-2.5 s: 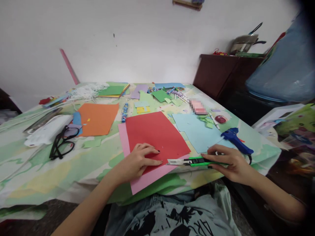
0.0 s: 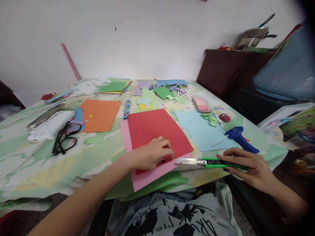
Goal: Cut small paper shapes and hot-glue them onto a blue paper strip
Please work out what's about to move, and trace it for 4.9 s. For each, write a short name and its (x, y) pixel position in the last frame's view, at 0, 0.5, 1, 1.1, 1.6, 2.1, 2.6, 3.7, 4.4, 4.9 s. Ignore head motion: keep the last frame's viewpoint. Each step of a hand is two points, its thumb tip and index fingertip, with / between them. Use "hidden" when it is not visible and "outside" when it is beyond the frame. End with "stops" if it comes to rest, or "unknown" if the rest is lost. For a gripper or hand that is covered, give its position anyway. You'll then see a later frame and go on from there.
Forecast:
green utility knife: (213, 163) (219, 166) (221, 169) (221, 169) (221, 172) (220, 163) (218, 166) (212, 174) stops
left hand: (162, 157)/(171, 161) (163, 158)/(170, 162) (161, 159)/(168, 163) (162, 159)/(170, 161) (165, 167)/(165, 161) (170, 155)/(168, 153) (169, 161)/(175, 160) (157, 163)/(165, 166) (160, 168)/(165, 167) (162, 171)/(162, 170)
right hand: (228, 165)/(218, 157) (235, 171)/(227, 162) (235, 176)/(228, 165) (236, 176)/(228, 165) (235, 178)/(228, 168) (231, 174)/(227, 160) (229, 179)/(226, 170) (222, 185)/(214, 172) (223, 185)/(216, 173) (223, 185)/(216, 174)

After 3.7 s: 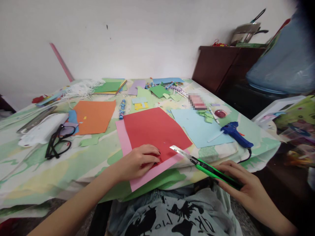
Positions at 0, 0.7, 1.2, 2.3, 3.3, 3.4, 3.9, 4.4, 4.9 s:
green utility knife: (208, 169) (208, 168) (208, 169) (209, 169) (208, 168) (209, 168) (210, 166) (204, 174) (202, 183)
left hand: (153, 162)/(161, 165) (157, 166)/(162, 165) (159, 170)/(159, 168) (153, 168)/(160, 161) (154, 166)/(165, 158) (155, 167)/(165, 159) (155, 168)/(168, 159) (154, 163)/(160, 157) (154, 161)/(160, 159)
right hand: (218, 179)/(210, 167) (219, 180)/(212, 168) (219, 180)/(212, 169) (220, 179)/(214, 168) (218, 180)/(212, 167) (219, 180)/(212, 168) (220, 180)/(214, 168) (214, 194)/(205, 171) (218, 197)/(205, 177)

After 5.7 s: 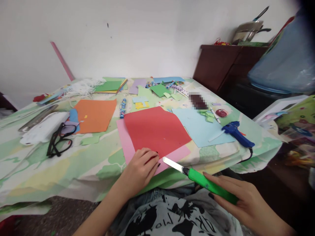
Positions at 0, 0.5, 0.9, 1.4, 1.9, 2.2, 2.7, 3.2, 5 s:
green utility knife: (200, 179) (198, 178) (196, 178) (195, 176) (202, 169) (210, 130) (196, 119) stops
red paper sheet: (154, 132) (154, 132) (154, 132) (154, 132) (154, 132) (154, 132) (154, 132) (159, 132) (175, 91)
small red paper piece: hidden hidden hidden (161, 155) (160, 159) (159, 162) (152, 111) (135, 106) (143, 110)
left hand: (157, 164)/(161, 160) (156, 164)/(162, 159) (156, 164)/(161, 159) (156, 164)/(163, 158) (158, 166)/(160, 160) (155, 165)/(160, 164) (150, 110)/(148, 116) (136, 103)/(135, 103) (144, 110)/(143, 109)
right hand: (216, 192)/(203, 172) (215, 192)/(201, 174) (213, 192)/(200, 173) (211, 191)/(198, 172) (217, 184)/(207, 167) (212, 142)/(210, 131) (183, 119)/(183, 117) (176, 112)/(170, 104) (177, 88)/(178, 86)

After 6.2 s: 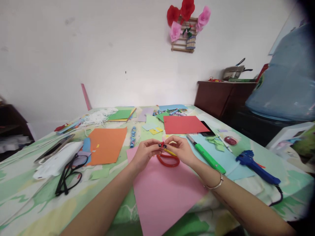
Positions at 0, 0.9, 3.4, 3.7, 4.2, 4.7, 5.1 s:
left hand: (162, 146)/(163, 145) (165, 148)/(165, 146) (162, 148)/(160, 144) (161, 148)/(160, 140) (165, 146)/(157, 139) (163, 148)/(158, 141) (163, 150)/(160, 144)

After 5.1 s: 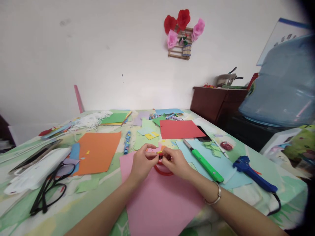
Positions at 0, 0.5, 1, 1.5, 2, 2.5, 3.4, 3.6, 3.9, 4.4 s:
small red paper piece: (160, 156) (160, 156) (164, 157) (154, 147) (150, 143) (152, 144) (152, 146) (151, 147) (151, 149) (149, 150)
red and yellow scissors: (161, 167) (161, 167) (161, 167) (161, 162) (167, 153) (166, 157) (163, 158) stops
left hand: (159, 157)/(156, 150) (158, 156)/(155, 149) (164, 156)/(164, 156) (155, 146)/(153, 146) (151, 144)/(151, 142) (153, 144)/(151, 143) (153, 148)/(154, 146) (152, 148)/(153, 146) (150, 150)/(153, 147) (149, 151)/(151, 149)
right hand: (165, 158)/(168, 161) (164, 158)/(163, 160) (166, 160)/(165, 162) (166, 165)/(161, 158) (170, 158)/(167, 143) (158, 169)/(163, 153) (156, 172)/(160, 154) (155, 172)/(160, 154) (156, 174)/(160, 155) (158, 174)/(161, 158)

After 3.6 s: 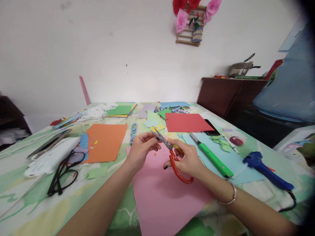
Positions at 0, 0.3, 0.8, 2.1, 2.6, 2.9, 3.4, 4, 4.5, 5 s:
left hand: (160, 139)/(161, 138) (158, 141)/(160, 139) (157, 143)/(158, 141) (159, 140)/(157, 134) (159, 141)/(157, 135) (159, 141)/(157, 135) (159, 141)/(156, 135) (158, 141)/(155, 132) stops
right hand: (163, 164)/(167, 146) (163, 165)/(167, 147) (165, 166)/(168, 150) (166, 161)/(170, 145) (166, 161)/(170, 145) (165, 162)/(169, 145) (165, 162)/(169, 145) (166, 161)/(169, 147) (166, 161)/(169, 148) (168, 158)/(171, 146)

